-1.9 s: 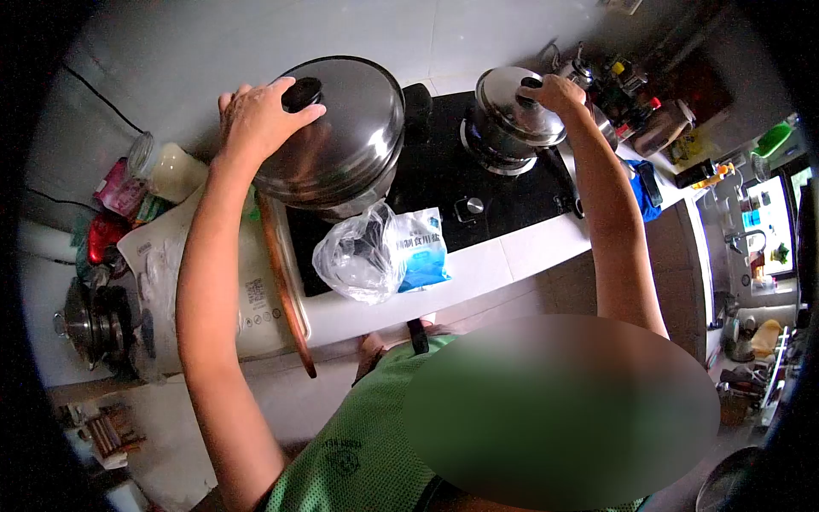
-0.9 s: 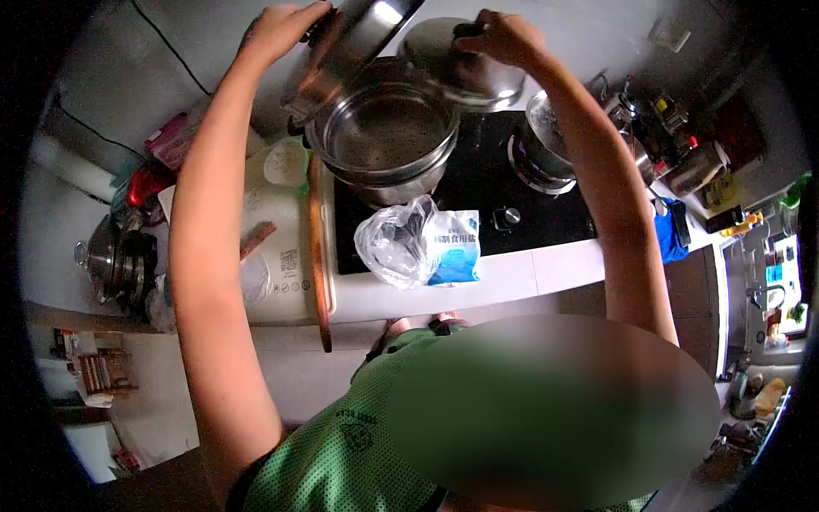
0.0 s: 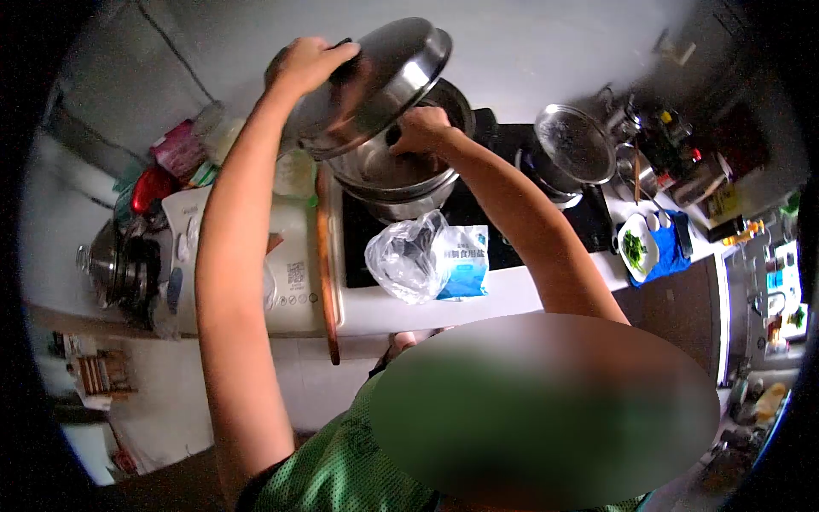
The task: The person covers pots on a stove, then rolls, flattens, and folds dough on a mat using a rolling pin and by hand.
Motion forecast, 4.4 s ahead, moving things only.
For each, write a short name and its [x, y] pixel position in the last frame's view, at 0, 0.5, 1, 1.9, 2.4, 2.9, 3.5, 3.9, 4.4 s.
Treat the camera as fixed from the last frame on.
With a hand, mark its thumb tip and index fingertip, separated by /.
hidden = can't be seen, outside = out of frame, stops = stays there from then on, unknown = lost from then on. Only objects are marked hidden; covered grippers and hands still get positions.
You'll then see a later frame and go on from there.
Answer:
large steel steamer lid: [371, 87] [390, 110] [399, 132] [391, 122] stops
short wooden rolling pin: [273, 242] [273, 242] [273, 242] [273, 242] [273, 242] [273, 242] [200, 283] [192, 287] [197, 272]
left hand: [352, 49]/[322, 68] [384, 74]/[354, 77] [398, 103]/[369, 82] [321, 140]/[310, 119] [251, 251]/[248, 240] [211, 322]/[208, 315] [224, 312]/[222, 310] [230, 291]/[216, 278] [231, 263]/[216, 255]
right hand: [393, 155]/[403, 125] [528, 104]/[530, 97] [524, 225]/[534, 210] [513, 237]/[524, 221] [514, 237]/[525, 221] [511, 217]/[524, 202] [265, 267]/[260, 249] [262, 273]/[257, 264] [253, 244]/[250, 219]

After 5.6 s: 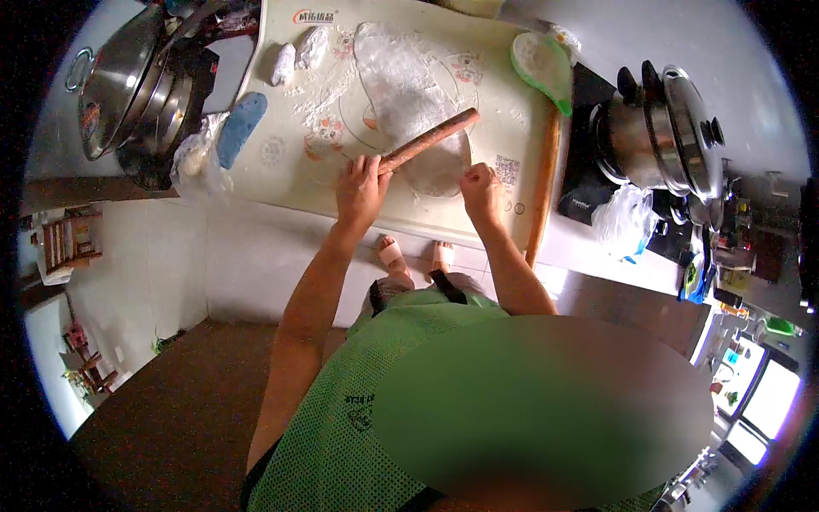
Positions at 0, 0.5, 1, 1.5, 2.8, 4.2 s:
short wooden rolling pin: [422, 143] [422, 145] [449, 165] [432, 157] [439, 156] [380, 72]
flat dough sheet: [412, 110] [415, 111] [435, 132] [428, 123] [432, 126] [423, 113]
left hand: [387, 173]/[376, 158] [387, 175]/[376, 159] [411, 192]/[403, 175] [421, 165]/[406, 139] [414, 168]/[391, 138] [365, 81]/[341, 61]
right hand: [458, 178]/[469, 174] [466, 169]/[466, 171] [494, 207]/[493, 204] [441, 154]/[463, 110] [453, 131]/[458, 101] [394, 60]/[402, 34]

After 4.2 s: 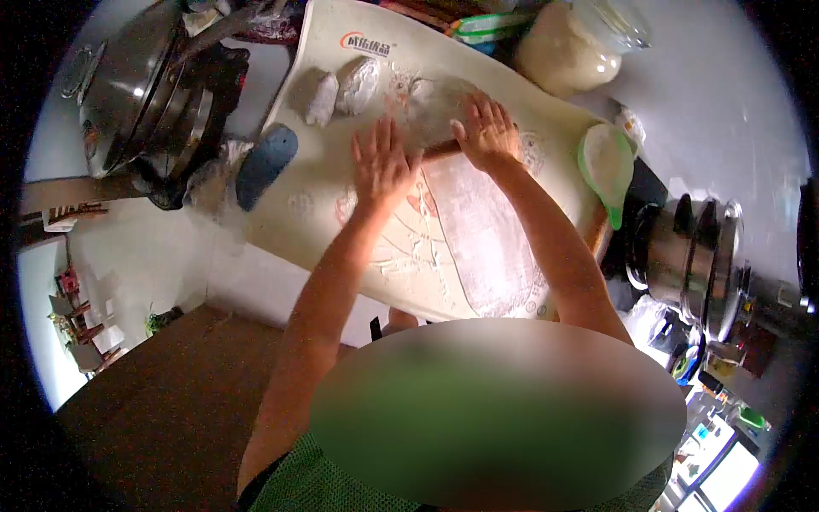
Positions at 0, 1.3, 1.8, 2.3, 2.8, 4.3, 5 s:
short wooden rolling pin: [438, 151] [459, 168] [468, 226] [501, 291] [495, 286] [441, 290] [385, 235]
flat dough sheet: [476, 211] [477, 219] [482, 237] [503, 265] [497, 258] [485, 244] [466, 197]
left hand: [417, 149]/[394, 119] [423, 183]/[410, 149] [443, 235]/[433, 208] [476, 297]/[470, 274] [460, 298]/[466, 284] [393, 314]/[387, 303] [333, 272]/[322, 259]
right hand: [453, 127]/[468, 96] [511, 303]/[525, 303] [501, 205]/[520, 177] [529, 264]/[535, 240] [519, 291]/[521, 271] [523, 302]/[540, 294] [514, 238]/[532, 226]

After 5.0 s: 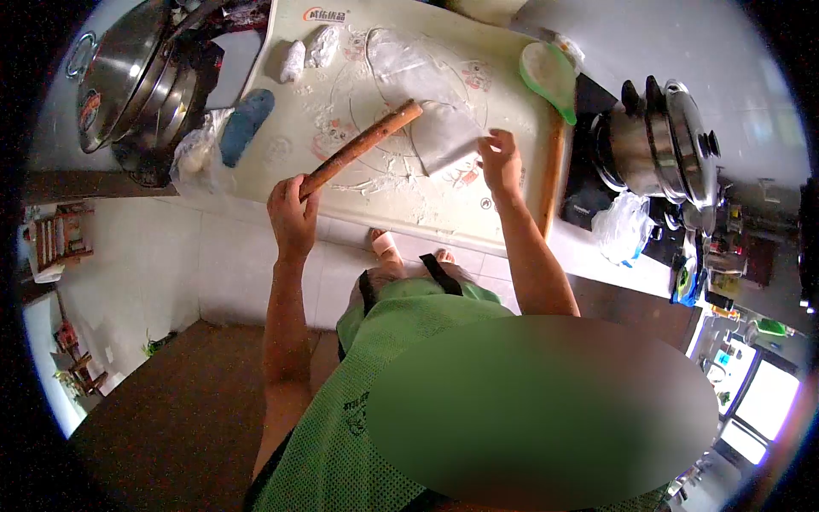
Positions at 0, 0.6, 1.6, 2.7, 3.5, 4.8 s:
short wooden rolling pin: [358, 147] [361, 150] [440, 151] [382, 144] [417, 133] [397, 89]
flat dough sheet: [425, 105] [427, 100] [461, 156] [461, 156] [454, 147] [440, 124]
left hand: [315, 191]/[303, 178] [325, 197]/[313, 184] [405, 192]/[396, 184] [358, 200]/[344, 189] [396, 134]/[384, 115] [387, 92]/[371, 65]
right hand: [477, 140]/[492, 130] [464, 147]/[472, 152] [547, 113]/[550, 114] [488, 94]/[480, 91] [428, 101]/[431, 70] [412, 79]/[416, 54]

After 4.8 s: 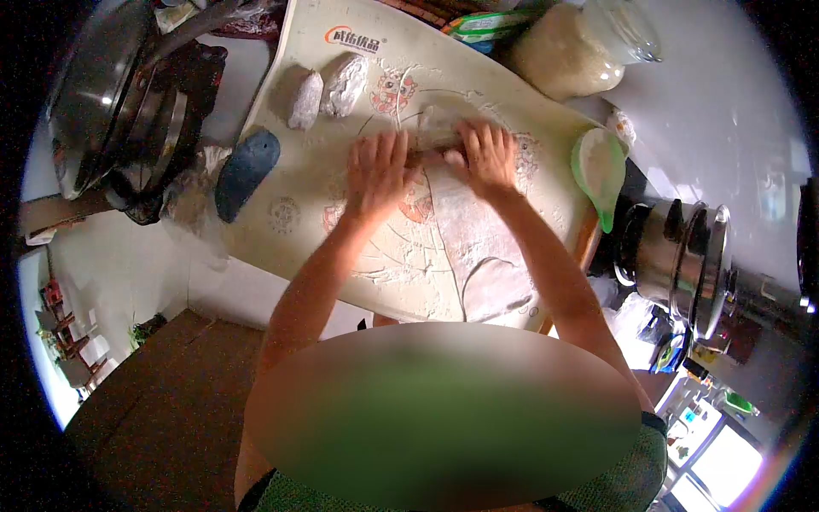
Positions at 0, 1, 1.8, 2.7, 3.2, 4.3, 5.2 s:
short wooden rolling pin: [430, 156] [383, 145] [444, 186] [539, 174] stops
flat dough sheet: [473, 220] [466, 215] [468, 216] [467, 213] [495, 264] [496, 271] [510, 293]
left hand: [419, 170]/[405, 133] [365, 174]/[353, 151] [402, 208]/[403, 186] [428, 96]/[425, 90] [506, 297]/[511, 289] [415, 219]/[414, 216] [492, 251]/[488, 251]
right hand: [450, 153]/[462, 123] [398, 96]/[404, 65] [455, 195]/[458, 169] [530, 259]/[539, 244] [545, 281]/[546, 271] [549, 198]/[543, 196] [540, 298]/[537, 289]

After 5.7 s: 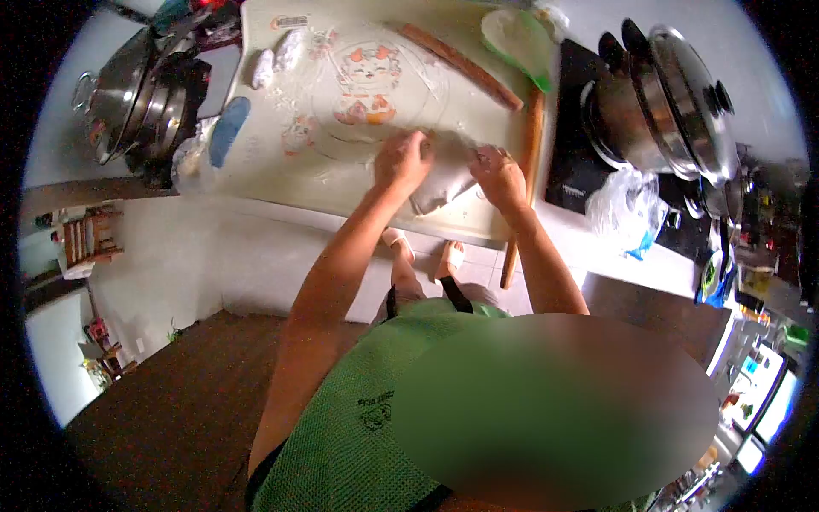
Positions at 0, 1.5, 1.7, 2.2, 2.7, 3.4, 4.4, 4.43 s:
short wooden rolling pin: [461, 67] [461, 67] [461, 67] [461, 67] [461, 67] [451, 58] [388, 105] [387, 101]
flat dough sheet: [445, 172] [359, 91] [314, 108] [283, 127] [274, 106] [263, 76] stops
small floured dough lump: [264, 69] [264, 69] [264, 69] [266, 75] [342, 85] [376, 116] [385, 115] [383, 113]
left hand: [433, 158]/[424, 143] [352, 83]/[347, 80] [308, 106]/[303, 105] [281, 126]/[272, 129] [265, 98]/[263, 109] [367, 106]/[354, 85] [350, 100]/[331, 83] [348, 94]/[331, 76]
right hand: [473, 161]/[480, 153] [389, 109]/[387, 92] [369, 88]/[371, 71] [267, 89]/[256, 83] [354, 103]/[335, 79] [447, 78]/[461, 57] [392, 83]/[392, 54] [391, 78]/[391, 50]

